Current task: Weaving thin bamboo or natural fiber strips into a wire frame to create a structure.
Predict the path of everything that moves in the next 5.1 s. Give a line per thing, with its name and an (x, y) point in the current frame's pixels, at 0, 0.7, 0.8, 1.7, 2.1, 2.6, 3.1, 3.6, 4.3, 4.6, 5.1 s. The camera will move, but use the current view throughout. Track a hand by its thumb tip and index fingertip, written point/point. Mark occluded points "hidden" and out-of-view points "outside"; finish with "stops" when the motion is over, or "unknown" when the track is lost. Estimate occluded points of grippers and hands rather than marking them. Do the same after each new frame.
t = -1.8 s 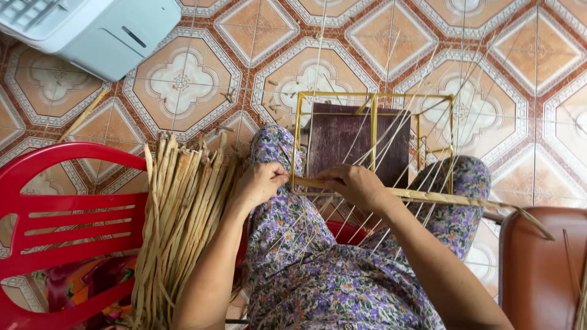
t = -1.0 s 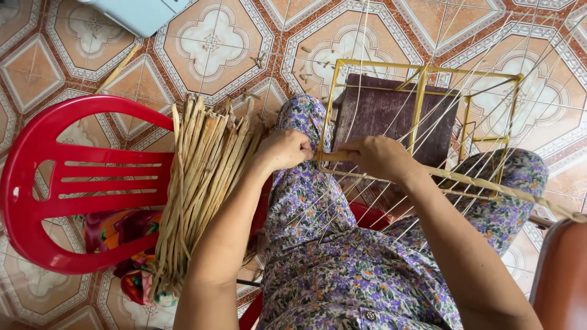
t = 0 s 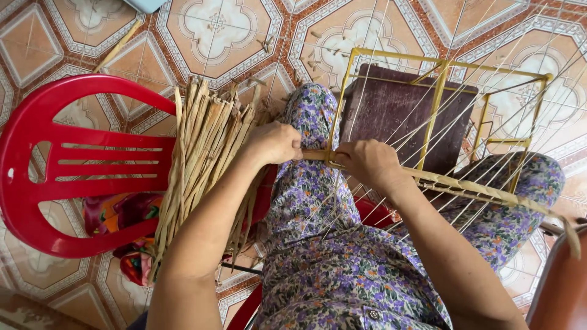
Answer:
tan dried fiber strip: (431, 177) (420, 196) (417, 198) (408, 210) (380, 188) (371, 188) (368, 188) (377, 192) (372, 186) (359, 186) (359, 183)
left hand: (303, 159)/(294, 153) (284, 156)/(284, 155) (286, 171)/(299, 131) (293, 160)/(291, 162) (364, 179)/(361, 172) (330, 173)/(329, 163) (302, 152)/(294, 155) (359, 177)/(357, 169) (337, 164)/(335, 162) (329, 153)/(330, 153) (340, 152)/(339, 153)
right hand: (337, 154)/(341, 153) (349, 158)/(352, 161) (347, 158)/(346, 159) (338, 170)/(353, 176) (387, 198)/(392, 167) (382, 198)/(381, 187) (371, 190)/(377, 189) (391, 204)/(394, 195) (390, 163)/(378, 153) (354, 147)/(350, 145) (356, 151)/(354, 150)

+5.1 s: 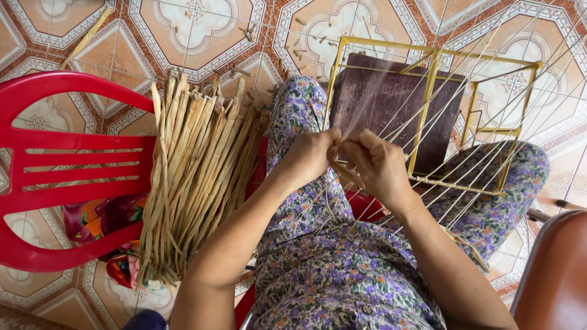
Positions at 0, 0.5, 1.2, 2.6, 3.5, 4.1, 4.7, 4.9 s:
tan dried fiber strip: (353, 179) (368, 180) (393, 119) (383, 176) (386, 177) (372, 172) (381, 174) (381, 176)
left hand: (334, 146)/(332, 148) (337, 141)/(339, 147) (348, 154)/(341, 159) (347, 146)/(350, 151) (366, 162)/(359, 162) (356, 149)/(358, 151) (369, 146)/(372, 152) (368, 150)/(359, 139)
right hand: (351, 147)/(348, 146) (374, 177)/(379, 174) (378, 157)/(382, 151) (399, 183)/(407, 179) (404, 156)/(399, 140) (372, 155)/(373, 151) (391, 171)/(398, 166) (391, 175)/(400, 170)

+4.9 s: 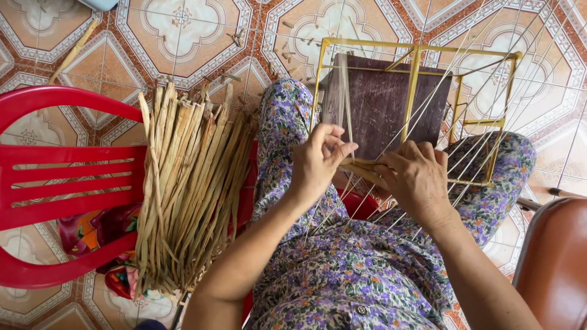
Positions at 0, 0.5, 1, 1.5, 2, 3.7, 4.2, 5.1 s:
tan dried fiber strip: (369, 172) (370, 184) (370, 191) (368, 189) (369, 189) (394, 205) (396, 207) (375, 175)
long pale dried fiber strip: hidden hidden hidden hidden hidden hidden (370, 164) (469, 193)
left hand: (354, 147)/(345, 136) (356, 149)/(355, 141) (362, 151)/(362, 150) (261, 132)/(262, 129) (226, 159)/(222, 157) (359, 156)/(355, 149) (349, 163)/(346, 159) (358, 150)/(356, 147)
right hand: (379, 170)/(387, 165) (379, 202)/(384, 190) (377, 174)/(380, 161) (378, 172)/(381, 171) (377, 173)/(381, 171) (506, 205)/(503, 191) (368, 158)/(366, 153) (387, 187)/(394, 185)

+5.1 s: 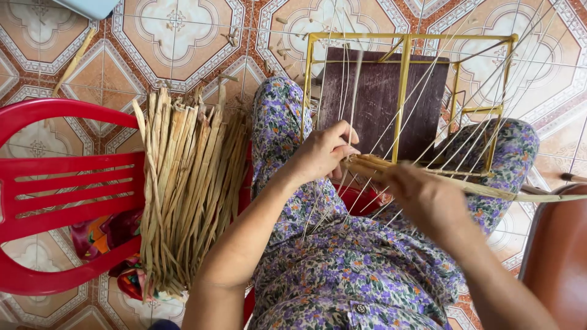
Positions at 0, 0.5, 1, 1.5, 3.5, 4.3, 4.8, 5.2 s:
tan dried fiber strip: (371, 172) (373, 168) (371, 172) (394, 170) (432, 172) (441, 173) (440, 177) (445, 171)
long pale dried fiber strip: (468, 187) (465, 197) (482, 229) (455, 224) (464, 260) (467, 258) (465, 262) (474, 260)
left hand: (353, 148)/(350, 144) (356, 152)/(354, 150) (355, 152)/(358, 153) (361, 141)/(364, 149) (360, 150)/(355, 145) (364, 151)/(353, 147) (360, 152)/(351, 150) (364, 151)/(357, 145)
right hand: (384, 184)/(391, 181) (385, 146)/(389, 151) (369, 139)/(365, 138) (406, 167)/(414, 170) outside unknown

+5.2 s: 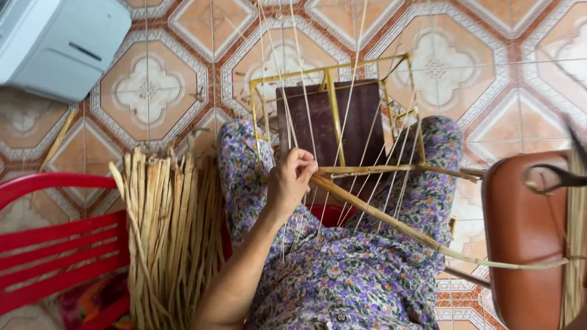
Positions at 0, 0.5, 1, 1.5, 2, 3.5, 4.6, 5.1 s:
tan dried fiber strip: (390, 169) (384, 167) (384, 167) (387, 165) (387, 167) (395, 149) (386, 177) (362, 178)
long pale dried fiber strip: (431, 243) (437, 253) (425, 241) (443, 248) (440, 256) (416, 254) (396, 249) (429, 269)
large metal scissors: hidden (346, 220) (345, 204) (381, 229) (376, 229) (341, 212) (551, 225) (532, 228)
left hand: (316, 166)/(310, 161) (331, 207)/(343, 198) (320, 188)/(325, 172) (323, 172)/(317, 169) (321, 177)/(319, 173) (317, 159)/(315, 158) (316, 165)/(314, 159) (320, 165)/(318, 158)

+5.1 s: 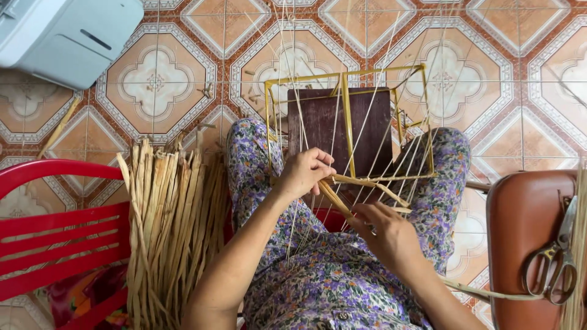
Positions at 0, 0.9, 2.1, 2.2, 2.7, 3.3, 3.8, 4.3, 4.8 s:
tan dried fiber strip: (371, 184) (430, 204) (352, 186) (365, 194) (391, 215) (371, 193) (371, 192) (360, 192) (349, 112)
long pale dried fiber strip: (436, 278) (447, 201) (395, 122) (411, 136) (422, 160) (430, 165) (449, 194) (445, 198) (447, 188)
left hand: (330, 169)/(328, 163) (339, 178)/(337, 174) (332, 174)/(330, 170) (333, 176)/(333, 172) (338, 175)/(338, 176) (335, 180)/(338, 167) (339, 170)/(336, 153) (340, 163)/(338, 161) (341, 166)/(336, 165)
right hand: (354, 220)/(358, 208) (355, 178)/(359, 170) (343, 162)/(345, 161) (352, 151)/(353, 153) (365, 150)/(361, 152) (356, 168)/(363, 164) (358, 175)/(370, 170) (367, 199)/(376, 192) (347, 158)/(344, 145)

